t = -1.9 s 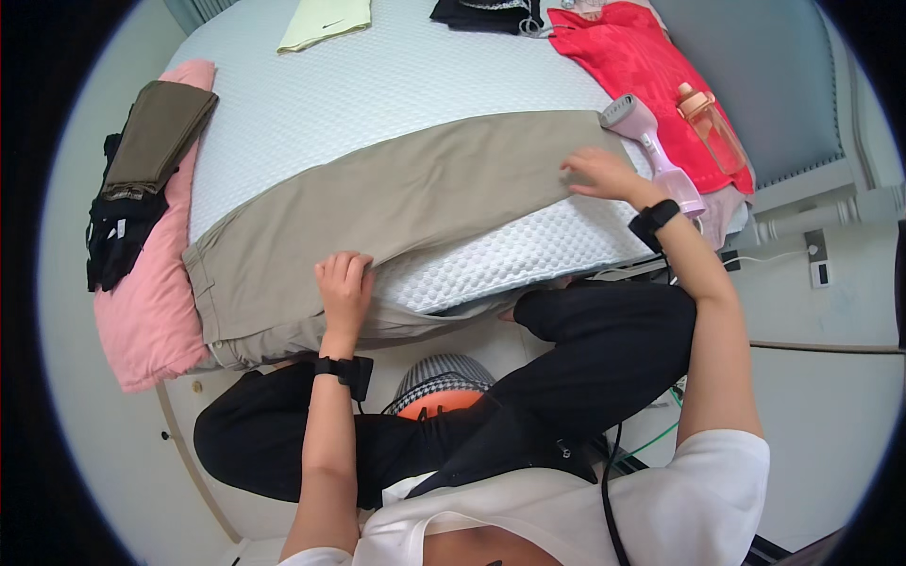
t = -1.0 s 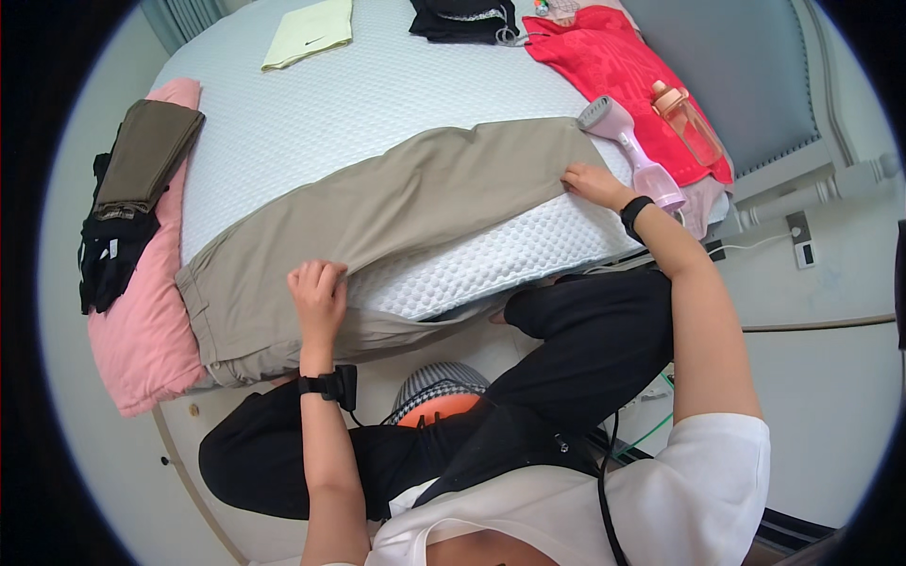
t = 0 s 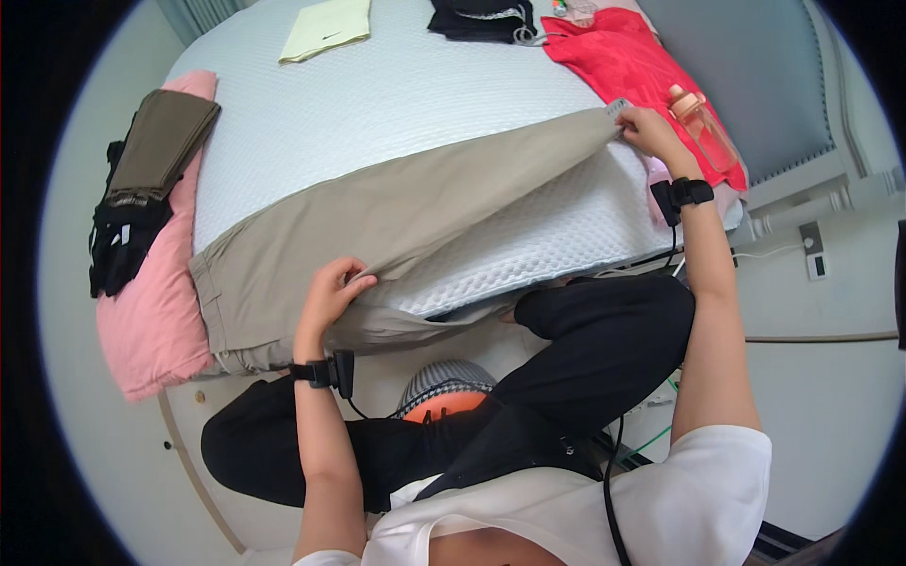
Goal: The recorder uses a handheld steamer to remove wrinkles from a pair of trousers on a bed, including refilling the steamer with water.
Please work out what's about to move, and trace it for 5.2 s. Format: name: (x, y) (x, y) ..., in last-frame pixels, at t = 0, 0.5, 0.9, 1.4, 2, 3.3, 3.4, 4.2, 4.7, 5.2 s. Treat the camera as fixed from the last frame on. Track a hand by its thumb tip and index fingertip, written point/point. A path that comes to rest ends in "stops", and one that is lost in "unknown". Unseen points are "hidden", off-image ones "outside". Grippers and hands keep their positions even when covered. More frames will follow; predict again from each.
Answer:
khaki trousers: (382, 221) (375, 225) (368, 223) (380, 214) (371, 214) (394, 234) (389, 236) (345, 195) (390, 235) (382, 238)
left hand: (371, 280)/(359, 275) (405, 278)/(391, 271) (376, 271)/(378, 269) (362, 275)/(359, 263) (356, 262)/(352, 253) (422, 294)/(424, 291) (414, 298)/(417, 293) (299, 279)/(294, 275) (416, 311)/(407, 305) (290, 259)/(275, 242)
right hand: (624, 128)/(617, 120) (451, 256)/(446, 233) (461, 208)/(457, 206) (618, 116)/(616, 114) (619, 136)/(617, 133) (622, 135)/(622, 138) (616, 143)/(617, 146) (619, 30)/(597, 25) (577, 169)/(574, 141) (568, 181)/(582, 169)

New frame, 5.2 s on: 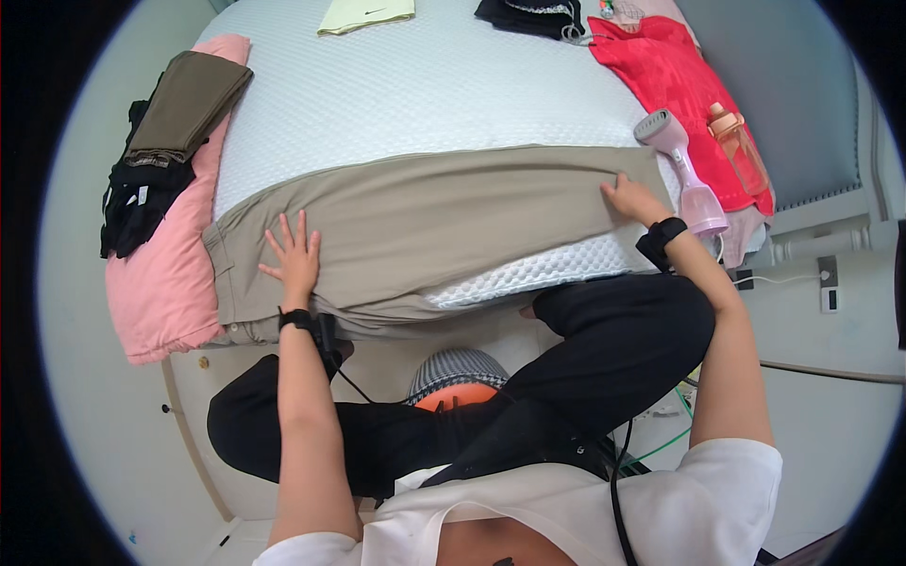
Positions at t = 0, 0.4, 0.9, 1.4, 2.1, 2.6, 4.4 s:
left hand: (314, 233)/(300, 214) (345, 226)/(325, 202) (384, 217)/(357, 193) (402, 226)/(374, 202) (401, 227)/(375, 201) (400, 187)/(392, 151) (356, 257)/(336, 231)
right hand: (602, 184)/(616, 174) (572, 189)/(569, 160) (477, 200)/(464, 162) (510, 196)/(505, 159) (576, 175)/(580, 149) (631, 166)/(642, 148) (682, 169)/(693, 173)

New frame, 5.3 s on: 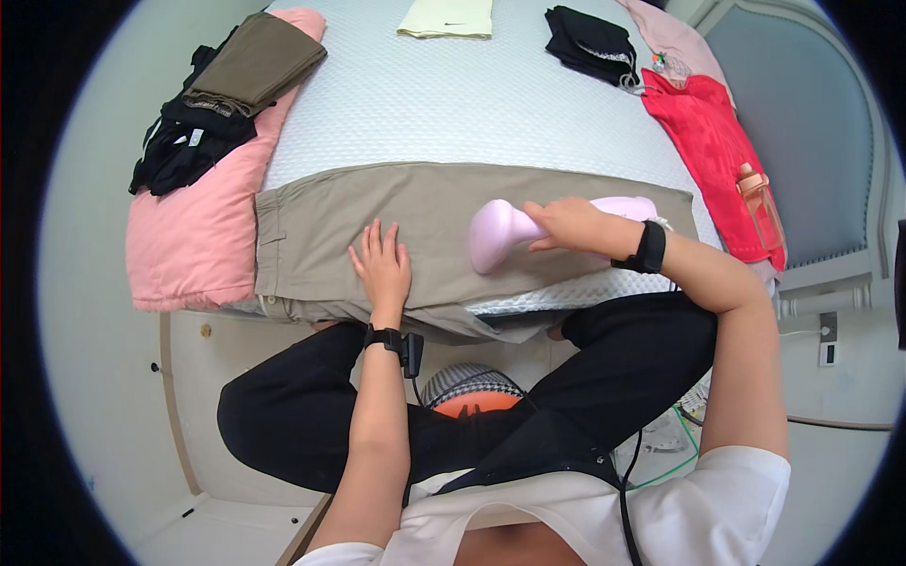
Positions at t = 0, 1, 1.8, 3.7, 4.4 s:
pink handheld steamer: (559, 226) (568, 225) (517, 238) (528, 239) (546, 239)
left hand: (398, 248)/(392, 225) (397, 250)/(391, 223) (359, 247)/(357, 225) unknown
right hand: (533, 249)/(537, 219) (533, 255)/(531, 225) (479, 264)/(479, 233) (495, 265)/(496, 237) (517, 265)/(515, 240)

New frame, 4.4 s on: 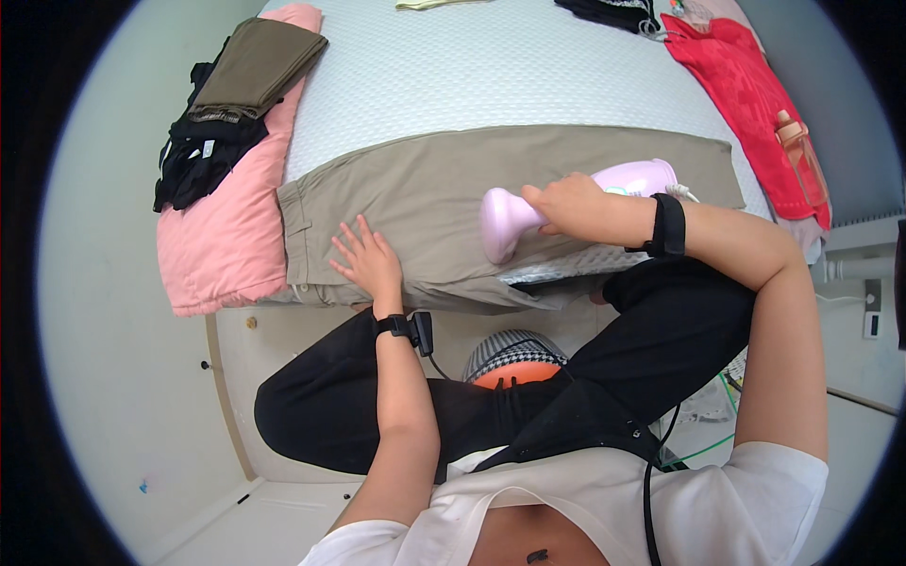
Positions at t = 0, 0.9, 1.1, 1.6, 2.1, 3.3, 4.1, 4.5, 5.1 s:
khaki trousers: (462, 204) (462, 204) (516, 194) (504, 198) (499, 197) (489, 211) stops
pink handheld steamer: (573, 201) (607, 196) (608, 193) (618, 197) (634, 183) (633, 211) (648, 186) (631, 186) (674, 180)
right hand: (547, 230)/(543, 203) (577, 223)/(576, 191) (574, 219)/(576, 186) (587, 224)/(589, 191) (601, 206)/(605, 174) (609, 237)/(607, 206) (630, 204)/(622, 179) (608, 205)/(604, 182) (664, 197)/(655, 179)

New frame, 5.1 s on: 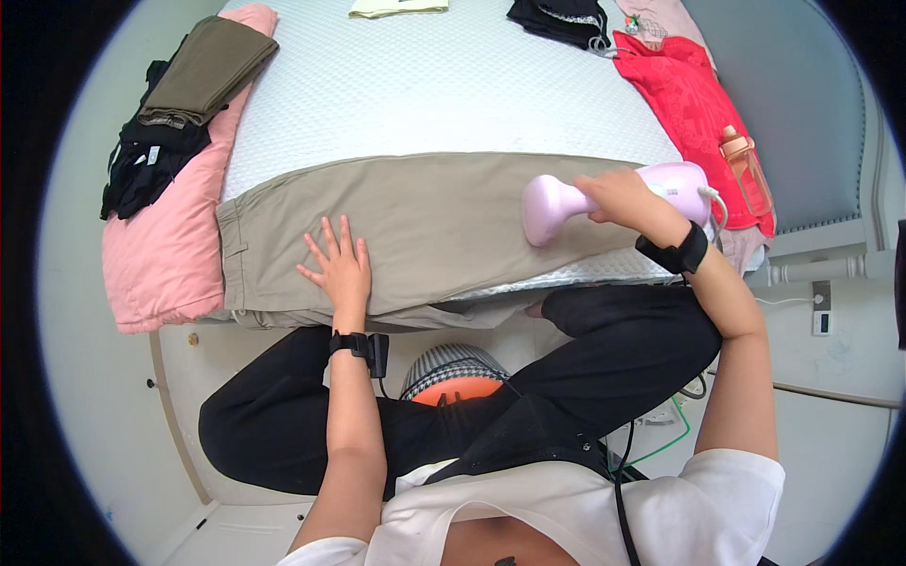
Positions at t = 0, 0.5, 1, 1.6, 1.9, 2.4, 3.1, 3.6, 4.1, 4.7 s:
pink handheld steamer: (612, 195) (587, 180) (557, 162) (584, 159) (538, 156) (614, 167) (634, 175) (609, 175) (625, 191) (579, 196)
right hand: (601, 211)/(592, 194) (574, 195)/(565, 173) (537, 180)/(534, 155) (569, 174)/(563, 153) (523, 172)/(517, 153) (602, 180)/(595, 161) (627, 189)/(615, 167) (599, 190)/(588, 168) (609, 202)/(601, 188) (563, 210)/(550, 193)

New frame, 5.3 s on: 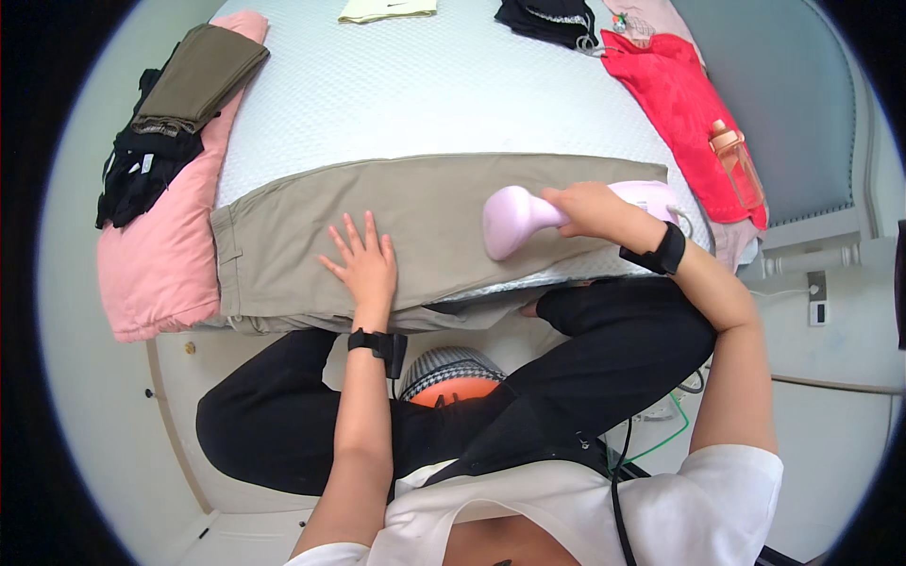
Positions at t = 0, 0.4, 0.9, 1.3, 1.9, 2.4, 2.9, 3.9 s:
khaki trousers: (416, 229) (416, 229) (425, 226) (431, 215) (430, 219) (431, 225) (432, 231) (433, 236)
pink handheld steamer: (575, 211) (603, 220) (638, 207) (654, 218) (654, 216) (662, 209) (663, 201) (647, 184)
left hand: (384, 239)/(367, 213) (382, 235)/(365, 208) (501, 273)/(495, 263) (499, 257)/(495, 255) (515, 244)/(509, 244) (531, 261)/(527, 257) (532, 257)/(535, 256) (542, 248)/(537, 243)
right hand: (566, 228)/(555, 206) (590, 238)/(577, 218) (625, 220)/(617, 200) (639, 228)/(634, 206) (640, 228)/(634, 206) (648, 221)/(644, 198) (652, 211)/(646, 184) (636, 189)/(640, 166)

